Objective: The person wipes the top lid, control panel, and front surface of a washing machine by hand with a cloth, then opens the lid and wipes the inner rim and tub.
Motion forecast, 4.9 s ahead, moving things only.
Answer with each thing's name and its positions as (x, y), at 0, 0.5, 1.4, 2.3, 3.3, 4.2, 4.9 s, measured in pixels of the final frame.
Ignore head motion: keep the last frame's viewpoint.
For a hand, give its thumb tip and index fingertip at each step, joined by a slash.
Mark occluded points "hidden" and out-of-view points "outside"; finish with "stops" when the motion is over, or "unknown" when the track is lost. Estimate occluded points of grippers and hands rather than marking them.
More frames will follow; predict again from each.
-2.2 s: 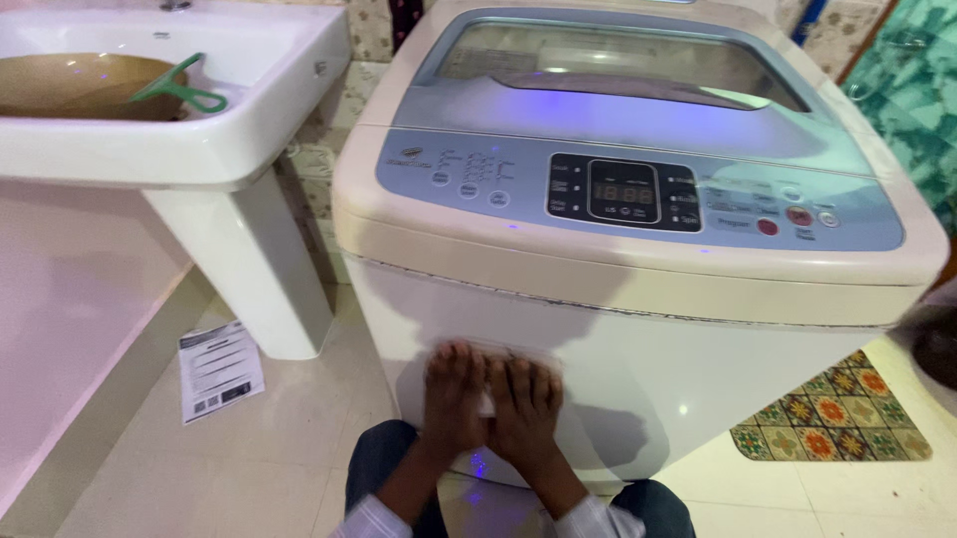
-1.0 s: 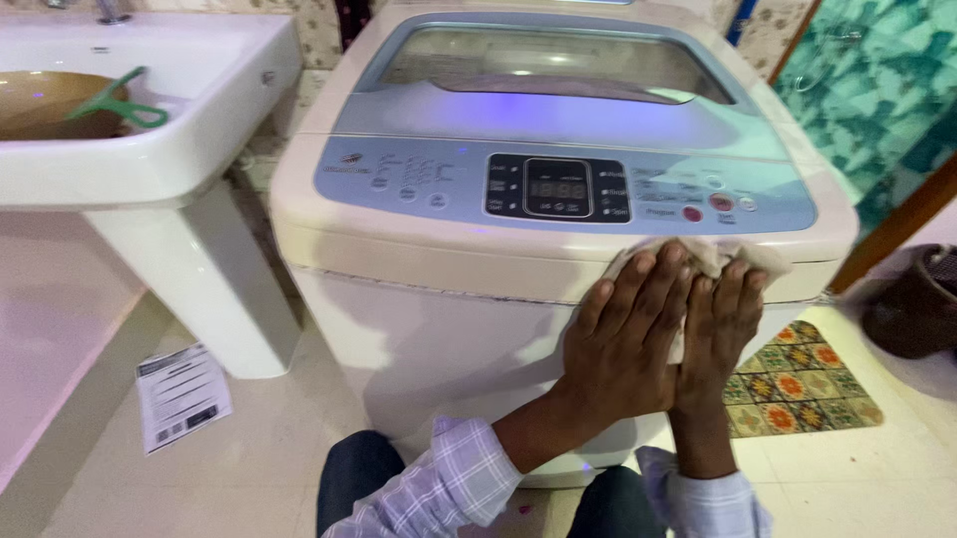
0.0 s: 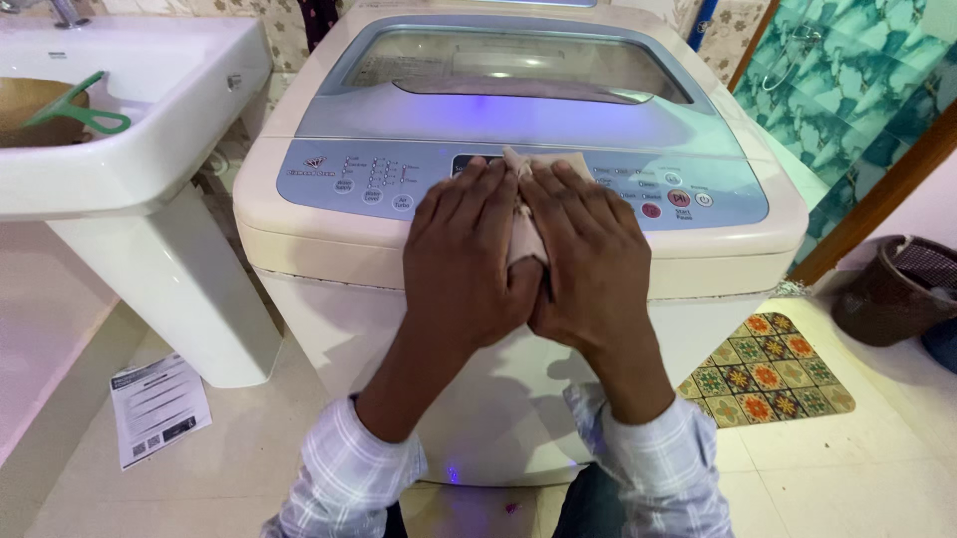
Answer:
whitish cleaning cloth: (525, 202) (513, 352) (576, 345) (566, 233) (497, 298) (598, 268) (581, 285)
left hand: (522, 255)/(507, 171) (509, 385)/(492, 327) (572, 392)/(563, 339) (569, 297)/(551, 196) (496, 363)/(462, 278) (596, 344)/(578, 259) (583, 381)/(575, 288)
right hand: (529, 247)/(522, 172) (509, 375)/(536, 329) (560, 388)/(593, 338) (568, 290)/(574, 209) (504, 355)/(530, 285) (581, 334)/(623, 275) (591, 374)/(598, 295)

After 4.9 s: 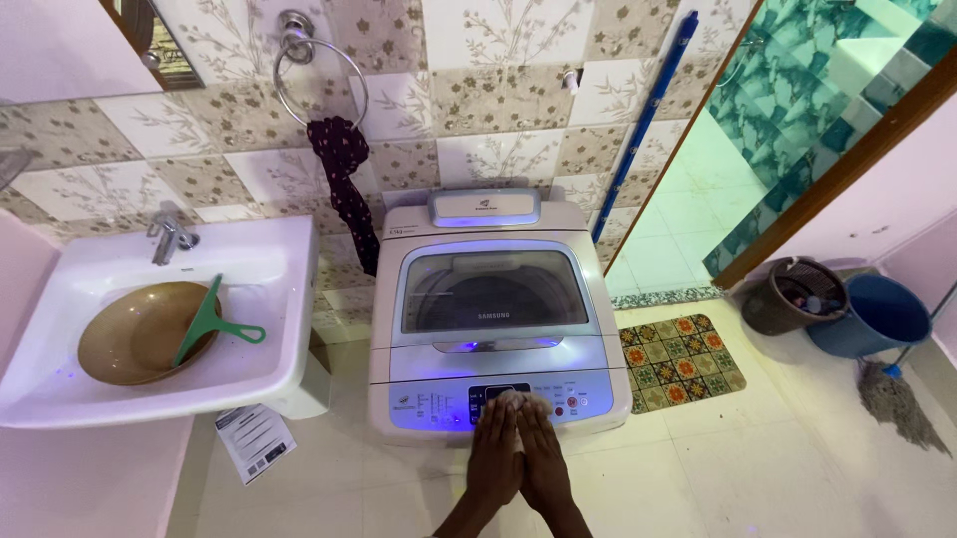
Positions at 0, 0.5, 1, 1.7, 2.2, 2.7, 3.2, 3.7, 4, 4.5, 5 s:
whitish cleaning cloth: (514, 400) (586, 280) (567, 289) (570, 285) (542, 221) (547, 228) (553, 272) (536, 198) (544, 216) (555, 252) (532, 218)
left hand: (517, 452)/(511, 404) (583, 334)/(581, 287) (571, 330)/(558, 295) (577, 324)/(561, 289) (548, 246)/(536, 221) (553, 265)/(539, 233) (566, 309)/(547, 271) (543, 221)/(532, 197) (550, 237)/(537, 213) (561, 272)/(553, 243) (549, 232)/(539, 210)
right hand: (520, 449)/(522, 409) (585, 335)/(596, 294) (571, 337)/(571, 294) (580, 328)/(577, 288) (550, 258)/(547, 222) (560, 266)/(552, 231) (562, 313)/(560, 277) (540, 236)/(541, 201) (546, 250)/(548, 213) (553, 290)/(561, 244) (541, 246)/(543, 202)

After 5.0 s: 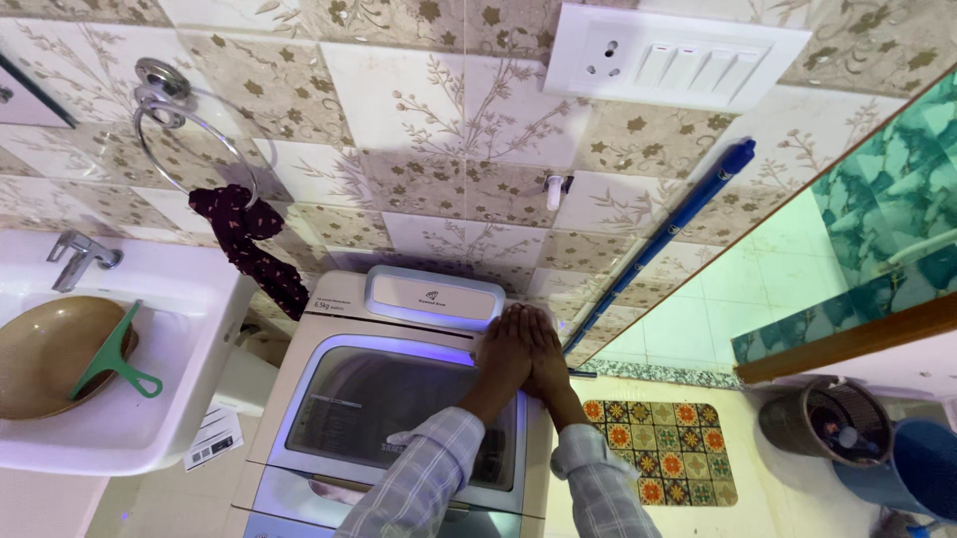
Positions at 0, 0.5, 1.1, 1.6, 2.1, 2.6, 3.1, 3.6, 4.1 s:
whitish cleaning cloth: (508, 323) (518, 377) (358, 409) (314, 347) (333, 284) (331, 338) (352, 380) (383, 399) (448, 414)
left hand: (525, 342)/(522, 311) (505, 417)/(505, 374) (348, 425)/(353, 393) (304, 389)/(296, 344) (339, 323)/(339, 285) (328, 389)/(329, 343) (348, 424)/(343, 384) (384, 432)/(383, 396) (454, 457)/(456, 413)
right hand: (508, 362)/(522, 313) (508, 426)/(517, 382) (343, 440)/(344, 396) (316, 399)/(311, 351) (326, 337)/(336, 294) (332, 387)/(339, 344) (340, 429)/(355, 388) (364, 436)/(381, 396) (434, 456)/(438, 415)

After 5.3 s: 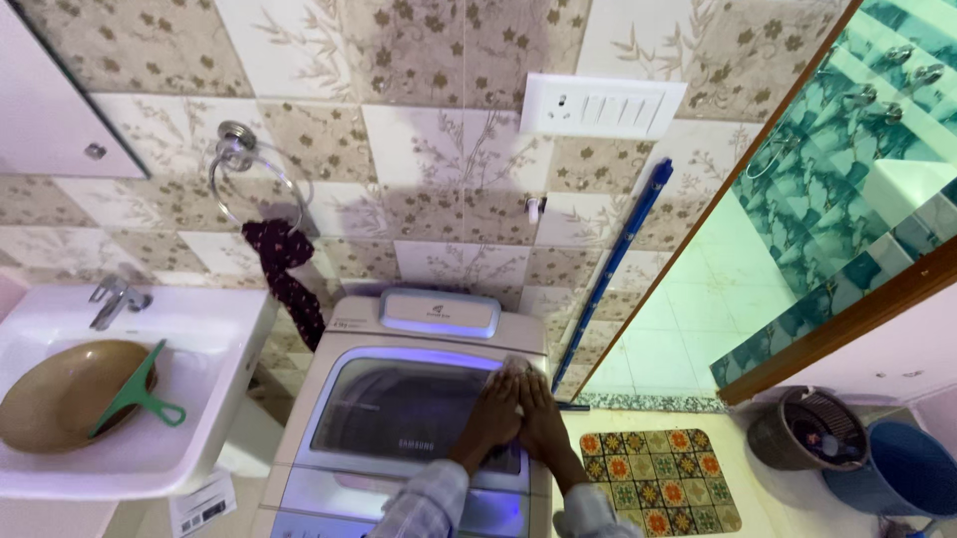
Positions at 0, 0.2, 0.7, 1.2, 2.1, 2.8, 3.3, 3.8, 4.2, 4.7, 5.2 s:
whitish cleaning cloth: (517, 372) (515, 390) (515, 432) (506, 334) (515, 412) (515, 357) (510, 433) (507, 333) (511, 387) (512, 395) (512, 335)
left hand: (521, 414)/(517, 376) (516, 438)/(514, 397) (522, 464)/(518, 431) (510, 370)/(506, 337) (515, 464)/(512, 416) (514, 397)/(512, 358) (508, 489)/(509, 439) (509, 364)/(507, 334) (510, 427)/(509, 388) (509, 440)/(508, 399) (512, 364)/(512, 335)
right hand: (519, 415)/(518, 379) (520, 439)/(519, 398) (510, 480)/(515, 438) (512, 376)/(509, 341) (513, 459)/(519, 416) (515, 398)/(518, 360) (510, 485)/(518, 440) (509, 373)/(510, 332) (513, 434)/(516, 390) (510, 443)/(515, 399) (515, 369)/(516, 335)

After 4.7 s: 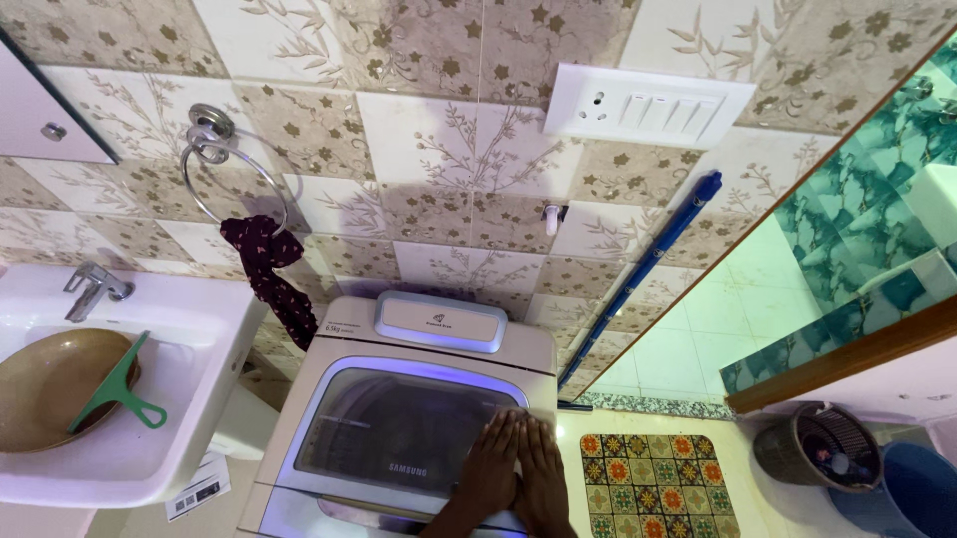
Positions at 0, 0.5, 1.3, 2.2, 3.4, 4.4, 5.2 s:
whitish cleaning cloth: (520, 418) (524, 352) (521, 383) (521, 475) (511, 479) (515, 434) (354, 421)
left hand: (513, 467)/(515, 423) (522, 382)/(523, 350) (513, 415)/(519, 382) (519, 530)/(517, 484) outside/(506, 487) (505, 489)/(506, 440) (345, 476)/(345, 431)
right hand: (514, 471)/(523, 425) (525, 389)/(528, 354) (519, 430)/(523, 383) (504, 526)/(524, 481) outside/(513, 487) (509, 490)/(514, 444) (342, 477)/(350, 428)

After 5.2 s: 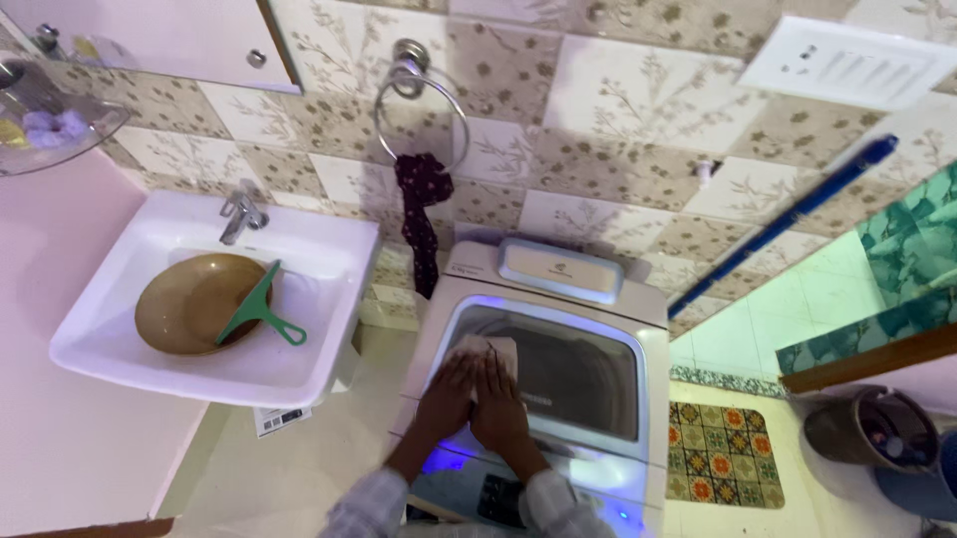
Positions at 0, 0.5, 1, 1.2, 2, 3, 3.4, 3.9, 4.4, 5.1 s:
whitish cleaning cloth: (483, 356) (475, 318) (474, 270) (455, 305) (467, 253) (460, 281) (467, 245) (474, 325) (509, 313) (535, 253)
left hand: (473, 404)/(473, 365) (471, 354)/(471, 318) (475, 295)/(480, 269) (447, 346)/(449, 308) (463, 280)/(468, 251) (452, 317)/(460, 281) (460, 270)/(468, 242) (462, 369)/(466, 329) (496, 345)/(505, 309) (532, 274)/(535, 237)
right hand: (474, 404)/(481, 361) (472, 359)/(474, 317) (461, 305)/(480, 268) (450, 349)/(458, 307) (461, 283)/(472, 251) (452, 319)/(463, 282) (457, 270)/(472, 240) (459, 374)/(472, 335) (498, 350)/(513, 314) (534, 271)/(542, 238)

